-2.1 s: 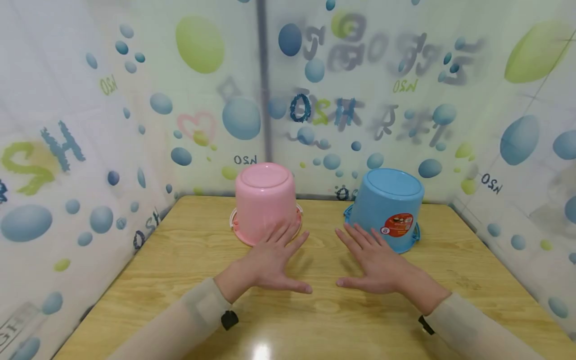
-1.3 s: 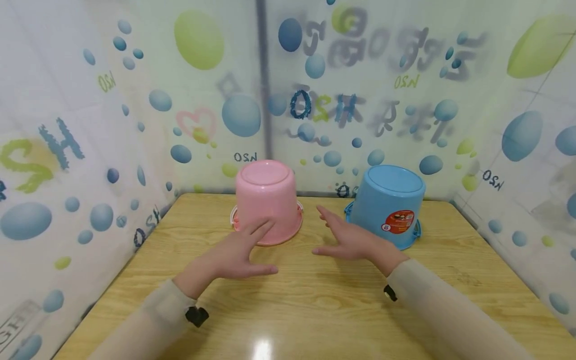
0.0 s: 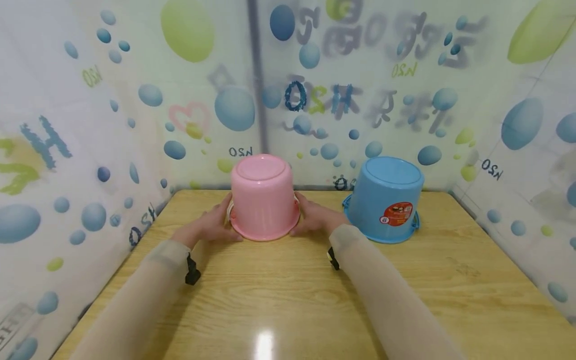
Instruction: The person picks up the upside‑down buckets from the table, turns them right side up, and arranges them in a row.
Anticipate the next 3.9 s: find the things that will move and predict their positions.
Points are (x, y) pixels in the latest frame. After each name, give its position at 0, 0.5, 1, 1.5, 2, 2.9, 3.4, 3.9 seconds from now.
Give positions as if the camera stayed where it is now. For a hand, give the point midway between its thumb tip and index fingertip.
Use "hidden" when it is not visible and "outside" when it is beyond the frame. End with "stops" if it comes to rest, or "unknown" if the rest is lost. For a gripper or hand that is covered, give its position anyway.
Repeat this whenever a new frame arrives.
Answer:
pink plastic bucket: (263, 197) (262, 197) (259, 195) (256, 192) (254, 187) (251, 168) (250, 163) (249, 172)
left hand: (233, 213) (235, 213) (231, 211) (227, 210) (224, 206) (215, 191) (213, 187) (209, 182)
right hand: (286, 210) (284, 211) (280, 208) (279, 204) (279, 199) (280, 192) (283, 186) (281, 184)

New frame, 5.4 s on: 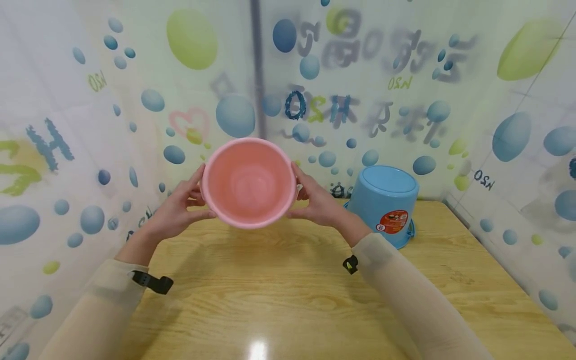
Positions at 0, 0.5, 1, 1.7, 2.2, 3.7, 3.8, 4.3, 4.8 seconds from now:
pink plastic bucket: (249, 183) (248, 185) (249, 188) (250, 196) (252, 200) (257, 194) stops
left hand: (206, 190) (206, 187) (208, 183) (210, 180) (214, 181) (219, 178) (219, 178) (208, 174) (227, 175)
right hand: (283, 188) (281, 189) (279, 182) (283, 177) (283, 179) (286, 175) (285, 174) (291, 172) (303, 198)

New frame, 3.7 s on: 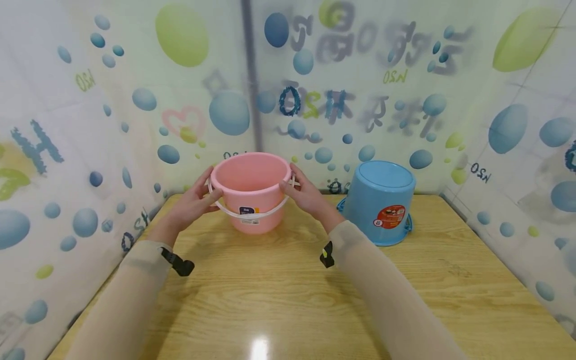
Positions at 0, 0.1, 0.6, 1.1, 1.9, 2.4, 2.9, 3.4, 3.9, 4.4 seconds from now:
left hand: (213, 177) (213, 177) (202, 173) (221, 174) (317, 235) (333, 219) (339, 216) (344, 215) (342, 215) (340, 210)
right hand: (281, 172) (280, 171) (287, 170) (298, 196) (365, 235) (405, 228) (401, 229) (396, 227) (394, 225) (396, 220)

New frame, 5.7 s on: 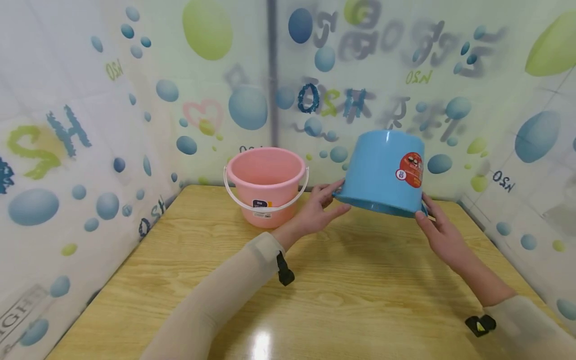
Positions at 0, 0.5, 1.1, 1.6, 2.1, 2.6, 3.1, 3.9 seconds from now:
blue plastic bucket: (383, 174) (384, 185) (382, 185) (382, 189) (380, 194) (377, 196) (372, 201) (371, 197)
left hand: (341, 192) (341, 185) (337, 188) (339, 186) (339, 184) (337, 180) (335, 180) (334, 174)
right hand: (415, 202) (416, 194) (417, 200) (415, 200) (418, 194) (416, 186) (408, 187) (406, 182)

